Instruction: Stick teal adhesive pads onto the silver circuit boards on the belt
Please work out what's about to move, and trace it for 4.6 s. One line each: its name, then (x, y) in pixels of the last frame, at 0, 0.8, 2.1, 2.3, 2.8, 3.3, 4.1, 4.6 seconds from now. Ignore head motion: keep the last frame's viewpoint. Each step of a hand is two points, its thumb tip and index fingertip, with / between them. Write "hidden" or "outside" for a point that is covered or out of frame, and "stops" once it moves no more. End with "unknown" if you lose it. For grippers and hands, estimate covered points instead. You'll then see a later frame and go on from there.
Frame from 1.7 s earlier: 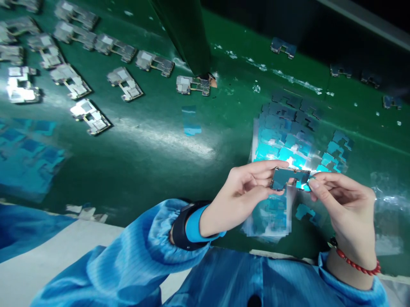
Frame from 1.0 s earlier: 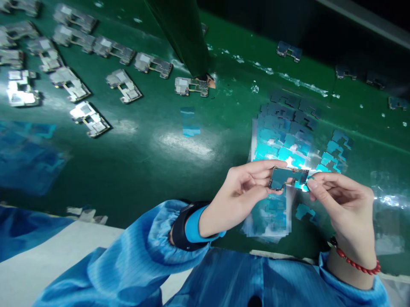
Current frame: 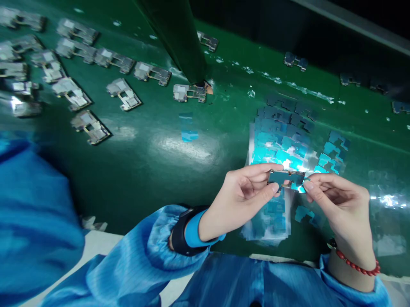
silver circuit board: (286, 179) (283, 180) (282, 181) (283, 181) (287, 184) (284, 185) (282, 182) (277, 167)
teal adhesive pad: (284, 177) (282, 178) (281, 179) (282, 178) (284, 182) (281, 183) (282, 181) (274, 166)
left hand: (283, 186)/(288, 169) (285, 182)/(284, 169) (284, 183)/(284, 170) (287, 185)/(286, 171) (285, 190)/(292, 176) (284, 191)/(285, 176) (288, 188)/(286, 183) (292, 181)/(284, 170)
right hand: (303, 186)/(305, 184) (302, 185)/(305, 185) (311, 181)/(310, 185) (303, 184)/(307, 169) (290, 186)/(292, 177) (297, 190)/(301, 181) (299, 181)/(296, 177) (295, 177)/(288, 184)

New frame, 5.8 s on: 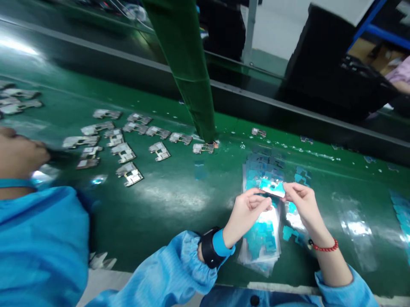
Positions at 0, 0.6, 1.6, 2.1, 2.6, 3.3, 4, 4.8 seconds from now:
silver circuit board: (272, 193) (316, 148) stops
silver circuit board: (259, 133) (263, 131) (242, 166) (234, 182) (244, 182) (245, 194) (251, 250) (248, 257)
teal adhesive pad: (272, 192) (316, 148) stops
left hand: (274, 197)/(264, 195) (250, 182)/(250, 180) (240, 154)/(244, 152) (230, 178)/(233, 176) (240, 176)/(244, 169) (245, 180)/(249, 183) (273, 211)/(274, 215) (260, 223)/(259, 231)
right hand: (283, 181)/(280, 189) (265, 129)/(267, 125) (281, 291)/(276, 288) unknown

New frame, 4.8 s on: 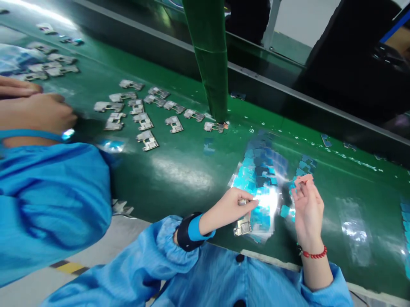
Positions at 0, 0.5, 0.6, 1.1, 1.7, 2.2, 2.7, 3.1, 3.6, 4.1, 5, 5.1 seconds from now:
silver circuit board: (243, 225) (240, 247) (239, 236) (240, 202) (250, 164) (247, 159) (251, 166) (251, 166) (254, 168) (254, 168) (258, 168) (258, 168)
teal adhesive pad: hidden (266, 208) (263, 205) (268, 186) (264, 172) (256, 172) (255, 172) (255, 172) (253, 167) (254, 167) (257, 168) (258, 167)
left hand: (258, 203)/(256, 211) (269, 208)/(256, 230) (265, 205)/(253, 226) (263, 195)/(251, 209) (257, 182)/(265, 176) (253, 189)/(266, 176) (255, 189)/(267, 176) (255, 191)/(267, 176) (260, 188)/(268, 180) (261, 188)/(267, 180) (260, 189)/(264, 181) (260, 189)/(264, 182)
right hand: (309, 183)/(302, 182) (270, 213)/(264, 206) (272, 214)/(274, 195) (283, 194)/(283, 196) (285, 191)/(288, 190) (280, 192)/(281, 190) (279, 191)/(280, 189) stops

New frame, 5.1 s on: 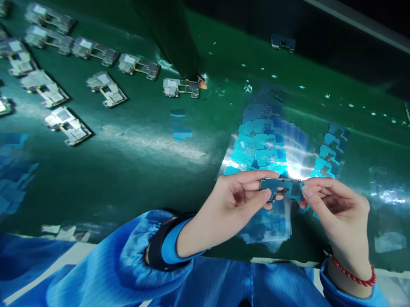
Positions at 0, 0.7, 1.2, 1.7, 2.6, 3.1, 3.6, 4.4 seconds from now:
silver circuit board: (281, 189) (280, 187) (307, 160) (385, 105) stops
teal adhesive pad: (281, 187) (279, 184) (307, 158) (385, 105) stops
left hand: (275, 194)/(279, 176) (280, 194)/(284, 178) (273, 182)/(279, 157) (237, 152)/(245, 141) (273, 193)/(285, 198) (274, 199)/(285, 205) (273, 206)/(259, 223) (265, 187)/(255, 210)
right hand: (300, 191)/(303, 187) (296, 191)/(294, 182) (320, 164)/(314, 156) (317, 104)/(324, 105) (273, 191)/(269, 181) (284, 187)/(282, 185) (357, 165)/(343, 164) (293, 186)/(295, 180)

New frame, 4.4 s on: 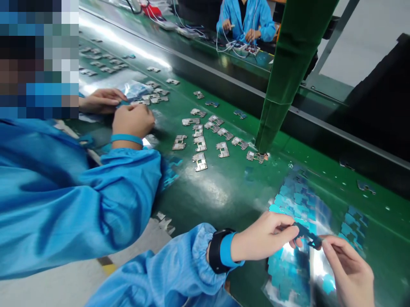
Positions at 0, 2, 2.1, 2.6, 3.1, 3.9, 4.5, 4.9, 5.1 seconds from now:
silver circuit board: (255, 157) hidden (305, 221) (308, 232) stops
teal adhesive pad: (306, 235) (328, 234) (326, 237) (312, 236) (307, 236) (307, 237) (306, 236) stops
right hand: (319, 247)/(320, 243) (355, 249)/(349, 248) (347, 248)/(348, 247) (330, 242)/(330, 243) (325, 242)/(325, 242) stops

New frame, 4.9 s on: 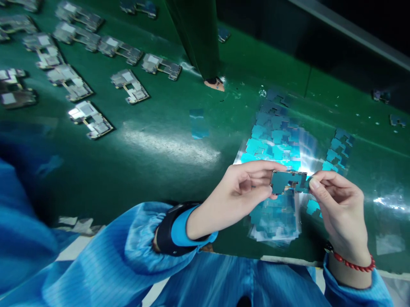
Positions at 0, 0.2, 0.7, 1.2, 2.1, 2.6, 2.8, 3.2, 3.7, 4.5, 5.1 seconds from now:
left hand: (281, 188)/(292, 172) (283, 190)/(290, 172) (284, 189)/(289, 171) (285, 190)/(291, 175) (281, 186)/(286, 171) (282, 187)/(286, 171) (282, 188)/(285, 172) (283, 190)/(287, 175) (283, 191)/(286, 176) (280, 182)/(282, 166) (282, 184)/(285, 183)
right hand: (309, 183)/(310, 183) (308, 182)/(310, 182) (308, 183)/(310, 183) (308, 183)/(310, 182) (304, 182)/(307, 180) (311, 177)/(310, 175) (307, 181)/(303, 168) (290, 187)/(293, 176) (299, 180)/(291, 180) (295, 183)/(294, 177) (293, 192)/(298, 185)

